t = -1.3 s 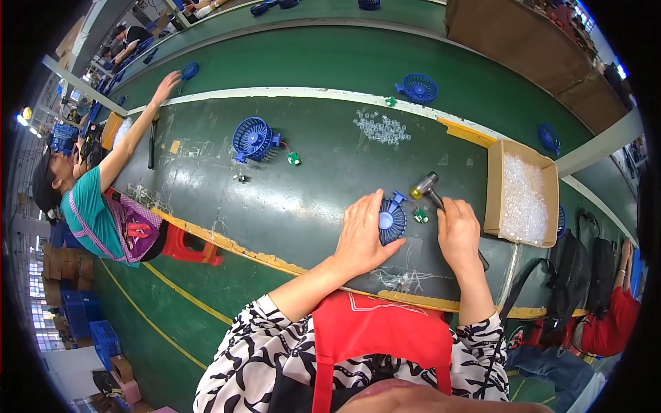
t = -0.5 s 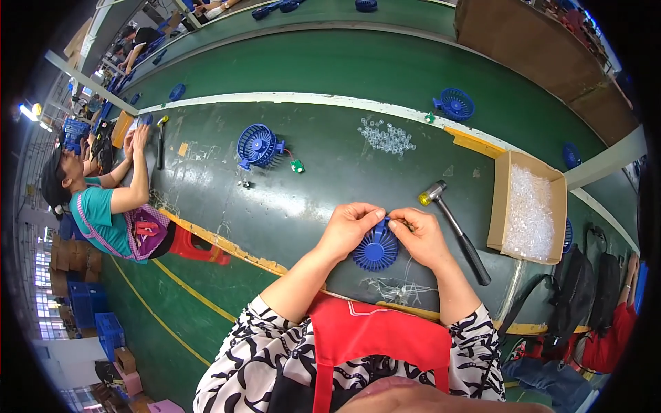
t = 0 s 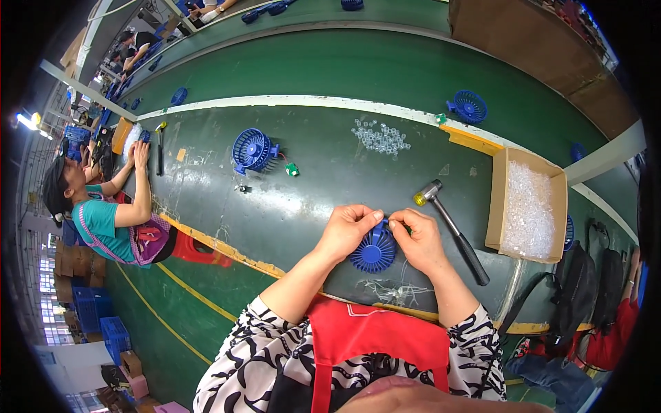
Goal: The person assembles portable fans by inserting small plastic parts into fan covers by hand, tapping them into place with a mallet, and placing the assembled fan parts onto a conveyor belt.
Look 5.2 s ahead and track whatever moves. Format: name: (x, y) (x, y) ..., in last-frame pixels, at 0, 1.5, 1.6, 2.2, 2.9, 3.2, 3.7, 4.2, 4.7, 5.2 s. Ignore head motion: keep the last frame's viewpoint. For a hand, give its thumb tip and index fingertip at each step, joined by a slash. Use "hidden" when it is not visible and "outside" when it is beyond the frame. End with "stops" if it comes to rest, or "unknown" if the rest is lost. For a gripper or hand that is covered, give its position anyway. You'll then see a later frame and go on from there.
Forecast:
blue fan cover with wired circuit board: (373, 249) (376, 247) (377, 248) (376, 247) (374, 246) (375, 243) (383, 243) (383, 244) (390, 244) (382, 245)
small clear plastic part: hidden hidden hidden hidden hidden (368, 153) (375, 206) (376, 213) hidden hidden
left hand: (380, 212)/(382, 221) (391, 161)/(386, 152) (388, 159)/(383, 151) (382, 156)/(380, 152) (378, 157)/(376, 152) (366, 159)/(365, 150) (367, 202)/(372, 197) (369, 210)/(374, 204) (383, 214)/(386, 209) (382, 212)/(385, 217)

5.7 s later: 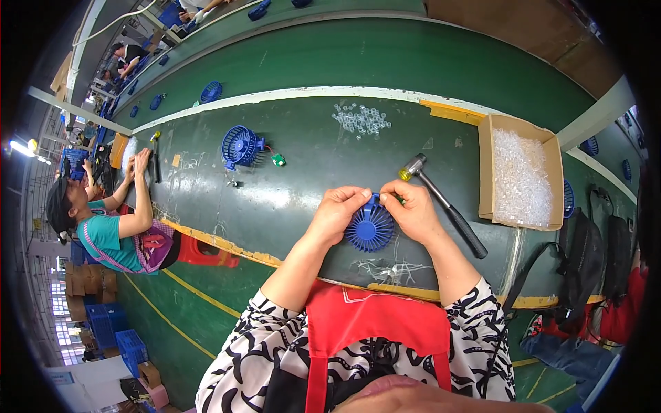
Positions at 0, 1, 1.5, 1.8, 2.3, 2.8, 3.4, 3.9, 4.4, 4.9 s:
blue fan cover with wired circuit board: (369, 226) (353, 173) (566, 122) stops
blue fan cover with wired circuit board: (239, 145) (239, 145) (239, 145) (239, 145) (234, 149) (328, 176) (353, 188) (357, 184) (358, 173) (356, 170)
left hand: (365, 191)/(371, 196) (349, 155)/(353, 163) (427, 117)/(421, 100) (341, 128)/(337, 119) (243, 167)/(239, 158) (346, 182)/(336, 190) (341, 217)/(348, 203) (357, 217)/(354, 198) (365, 203)/(363, 182) (364, 200)/(359, 171)
right hand: (382, 197)/(381, 196) (383, 189)/(385, 182) (384, 192)/(383, 184) (384, 191)/(383, 184) (384, 190)/(383, 185) (383, 186)/(380, 181) (381, 179)/(378, 175) (379, 194)/(379, 193) (372, 208)/(378, 206) (372, 197)/(368, 197)

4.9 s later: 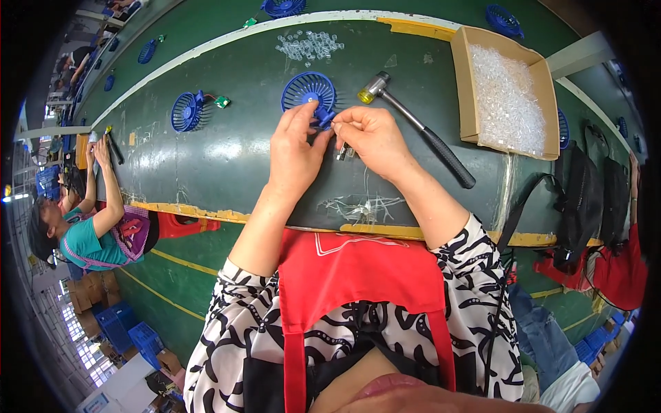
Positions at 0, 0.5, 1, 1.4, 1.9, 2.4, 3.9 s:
blue fan cover with wired circuit board: (309, 98) (307, 91) (309, 100) (318, 147) (317, 161) (326, 160) (322, 146)
mallet with yellow tip and black handle: (420, 127) (420, 127) (420, 127) (420, 127) (420, 127) (420, 127) (378, 137)
left hand: (327, 131)/(315, 100) (325, 124)/(315, 94) (323, 122)/(320, 101) (323, 121)/(326, 120) (320, 121)/(329, 127) (332, 119)/(339, 126) (359, 158)/(309, 108)
right hand: (335, 126)/(331, 127) (336, 125)/(332, 128) (340, 126)/(336, 126) (346, 129)/(344, 127) (349, 131)/(348, 130) (347, 128)/(349, 127) (382, 136)/(374, 118)

